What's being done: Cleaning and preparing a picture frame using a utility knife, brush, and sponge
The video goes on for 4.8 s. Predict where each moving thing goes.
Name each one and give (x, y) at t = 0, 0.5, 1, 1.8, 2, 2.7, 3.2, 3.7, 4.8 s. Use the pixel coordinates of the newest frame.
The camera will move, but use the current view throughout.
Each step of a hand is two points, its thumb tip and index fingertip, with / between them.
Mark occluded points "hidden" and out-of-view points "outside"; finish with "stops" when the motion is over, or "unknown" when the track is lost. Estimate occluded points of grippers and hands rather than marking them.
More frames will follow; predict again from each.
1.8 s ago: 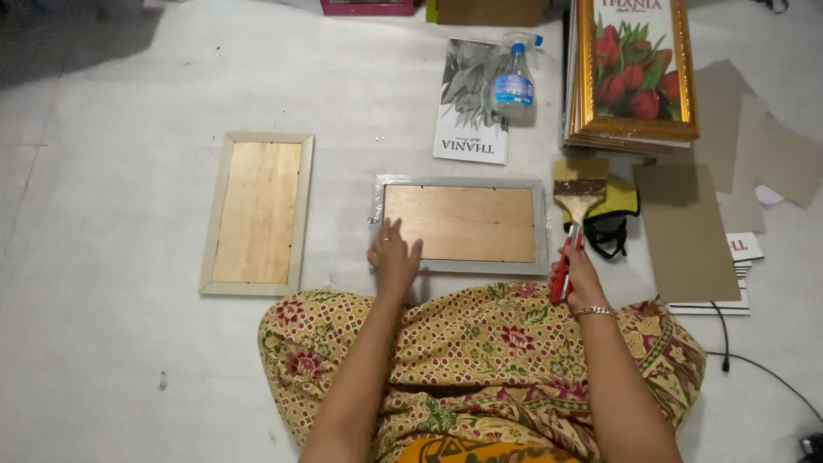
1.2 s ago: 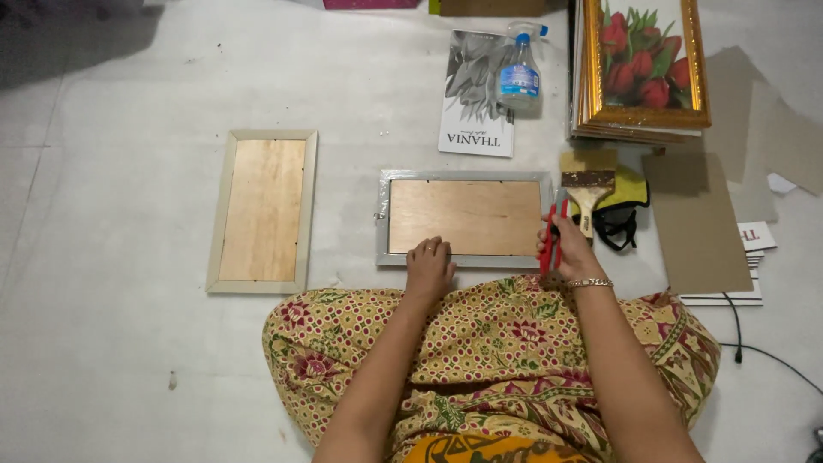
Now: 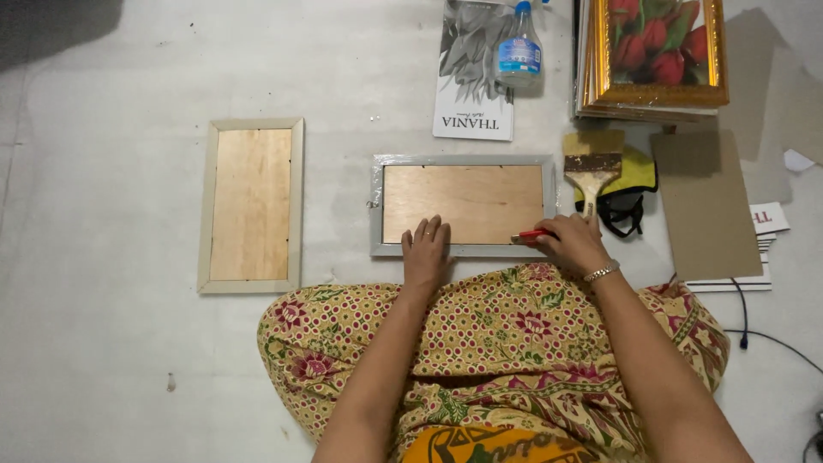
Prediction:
red utility knife: (540, 235) (534, 239) (540, 237) (460, 233) (454, 235) (421, 226) (430, 213) (441, 199) (458, 174)
left hand: (453, 262)/(448, 226) (452, 261)/(447, 226) (453, 263)/(448, 226) (423, 255)/(424, 232) (423, 254)/(421, 239) (392, 224)/(385, 202) (377, 207)/(376, 201) (397, 227)/(376, 202) (402, 226)/(375, 198)
right hand: (538, 237)/(539, 230) (527, 239)/(525, 235) (537, 239)/(532, 234) (449, 240)/(446, 231) (446, 237)/(442, 236) (410, 222)/(414, 214) (374, 213)/(383, 216) (421, 192)/(432, 186) (448, 176)/(447, 167)

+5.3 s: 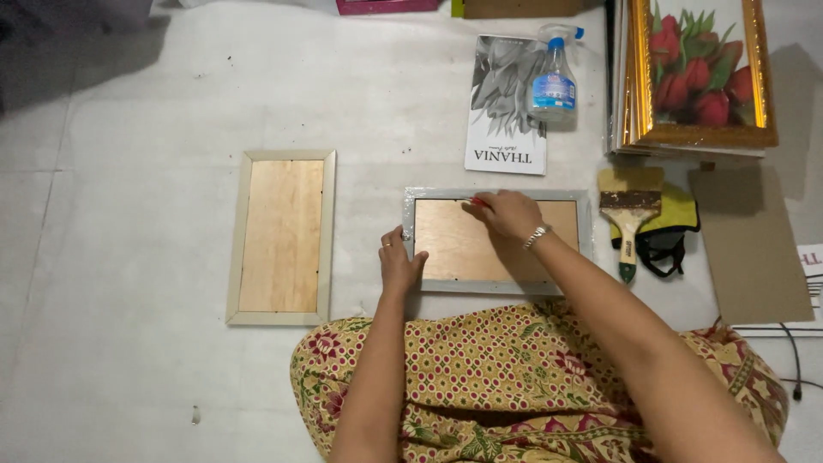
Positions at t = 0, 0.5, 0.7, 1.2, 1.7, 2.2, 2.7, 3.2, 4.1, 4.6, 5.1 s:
red utility knife: (489, 205) (559, 220) (558, 216) (572, 192) (570, 263) (561, 272) (596, 270) (622, 246) (614, 259) (603, 252) (603, 262)
right hand: (477, 208)/(477, 200) (555, 222)/(552, 207) (554, 217)/(551, 205) (555, 201)/(552, 194) (565, 271)/(569, 245) (556, 266)/(576, 249) (595, 253)/(584, 252) (605, 261)/(631, 245) (609, 259)/(611, 250) (605, 257)/(598, 269) (594, 269)/(603, 278)

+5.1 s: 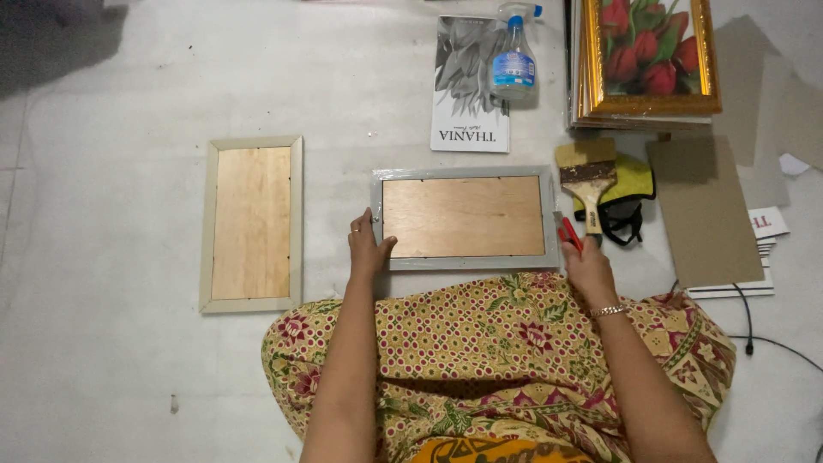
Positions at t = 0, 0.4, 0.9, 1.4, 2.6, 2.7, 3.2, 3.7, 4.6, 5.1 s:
red utility knife: (572, 237) (563, 248) (517, 243) (493, 247) (568, 246) (563, 249) (564, 252) (560, 246) (571, 260) (569, 243)
left hand: (396, 241)/(369, 210) (396, 241)/(369, 210) (444, 234)/(439, 222) (492, 243)/(493, 228) (411, 237)/(396, 219) (406, 235)/(390, 216) (405, 240)/(383, 216) (413, 245)/(381, 216) (531, 237)/(542, 222) (539, 245)/(553, 231)
right hand: (564, 243)/(573, 252) (565, 242)/(562, 244) (523, 236)/(532, 233) (494, 243)/(496, 242) (560, 250)/(570, 246) (553, 254)/(565, 251) (552, 255)/(562, 250) (561, 249)/(564, 250) (565, 245)/(564, 265) (548, 234)/(556, 242)

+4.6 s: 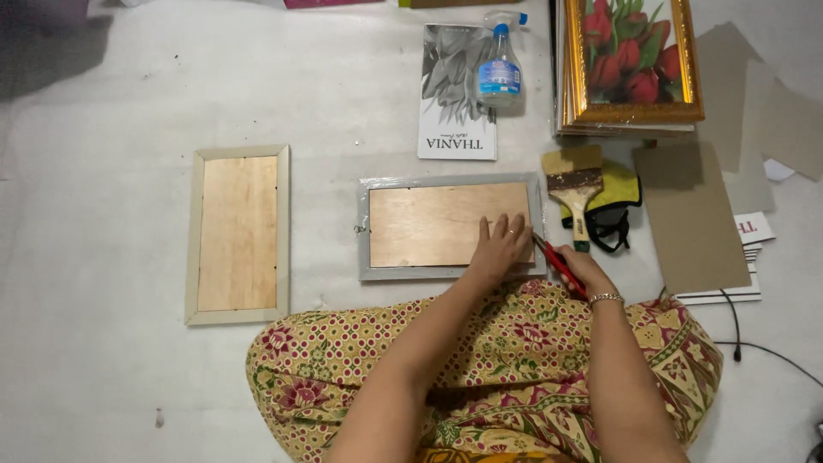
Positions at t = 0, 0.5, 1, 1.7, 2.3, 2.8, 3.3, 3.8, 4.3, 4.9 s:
red utility knife: (559, 265) (556, 248) (548, 247) (584, 239) (531, 217) (516, 243) (494, 248) (452, 249) (389, 227) (354, 253)
plywood backing board: (450, 225) (452, 225) (452, 225) (475, 218) (356, 181) (334, 195) (332, 197) (332, 197) (338, 198) (333, 202)
beige picture frame with wooden back: (238, 234) (238, 234) (238, 234) (238, 234) (238, 234) (238, 234) (232, 234) (233, 228) (223, 226) (223, 226)
left hand: (519, 242)/(530, 227) (526, 250)/(540, 236) (411, 240)/(380, 216) (388, 222)/(362, 219) (335, 249)/(331, 247) (322, 257)/(316, 263) (291, 241)/(288, 223) (297, 250)/(295, 223) (332, 237)/(310, 219) (328, 240)/(292, 230)
right hand: (553, 250)/(553, 270) (536, 239)/(544, 247) (525, 249)/(540, 245) (560, 232)/(576, 233) (513, 203)/(525, 209) (499, 236)/(511, 239) (473, 256)/(484, 258) (430, 271)/(446, 266) (376, 249)/(385, 236) (354, 270)/(357, 239)

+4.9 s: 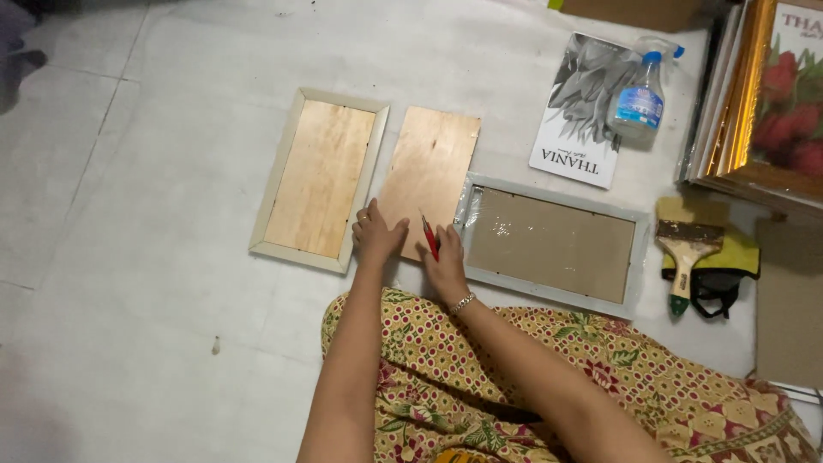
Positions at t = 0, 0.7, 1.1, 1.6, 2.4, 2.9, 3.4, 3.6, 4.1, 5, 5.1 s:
red utility knife: (431, 239) (594, 259) (669, 302) (687, 294) (687, 287) (712, 305) stops
clear plastic sheet: (549, 244) (549, 244) (549, 244) (543, 236) (413, 195) stops
brown cardboard insert: (553, 246) (553, 246) (553, 246) (553, 246) (553, 246) (553, 246) (553, 246) (553, 246) (550, 241) (534, 239) (535, 239)
left hand: (407, 220)/(373, 201) (402, 240)/(381, 207) (449, 238)/(446, 202) (567, 280)/(568, 252) (369, 217)/(368, 201) (469, 253)/(468, 219) (475, 263)/(468, 233) (476, 262)/(469, 232) (472, 260)/(466, 232) stops
right hand: (427, 256)/(437, 226) (569, 270)/(571, 255) (629, 298)/(638, 295) (624, 287)/(643, 282) (634, 292)/(658, 274) (597, 291)/(607, 276) (591, 289)/(606, 274) (588, 288)/(601, 273) (601, 284)/(606, 270) (607, 278)/(605, 263) (601, 273)/(605, 266)

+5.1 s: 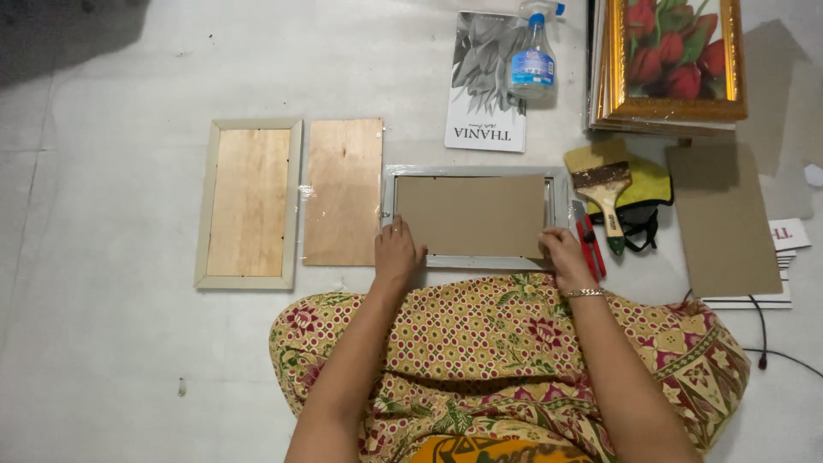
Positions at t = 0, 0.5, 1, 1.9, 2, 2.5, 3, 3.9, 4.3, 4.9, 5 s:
wide paint brush: (602, 184) (602, 184) (602, 184) (602, 184) (602, 184) (598, 182) (634, 185) (565, 243) (578, 155) (557, 198) (563, 231)
brown cardboard insert: (471, 216) (471, 216) (471, 214) (737, 222) (728, 218) (722, 221) stops
left hand: (425, 248)/(404, 223) (418, 243)/(406, 222) (417, 244)/(406, 221) (396, 230)/(392, 212) (393, 236)/(391, 211) (386, 239)/(384, 209) (392, 243)/(385, 211) (396, 243)/(386, 214) (396, 244)/(386, 214) (394, 242)/(385, 213) (391, 238)/(383, 211)
right hand: (540, 235)/(545, 228) (577, 239)/(571, 227) (536, 229)/(550, 222) (742, 293)/(745, 291) (738, 277)/(744, 285) (602, 230)/(616, 217) (667, 190)/(694, 175) (561, 228)/(562, 224) (566, 159)/(583, 165) (558, 200)/(560, 178) (560, 231)/(558, 217)

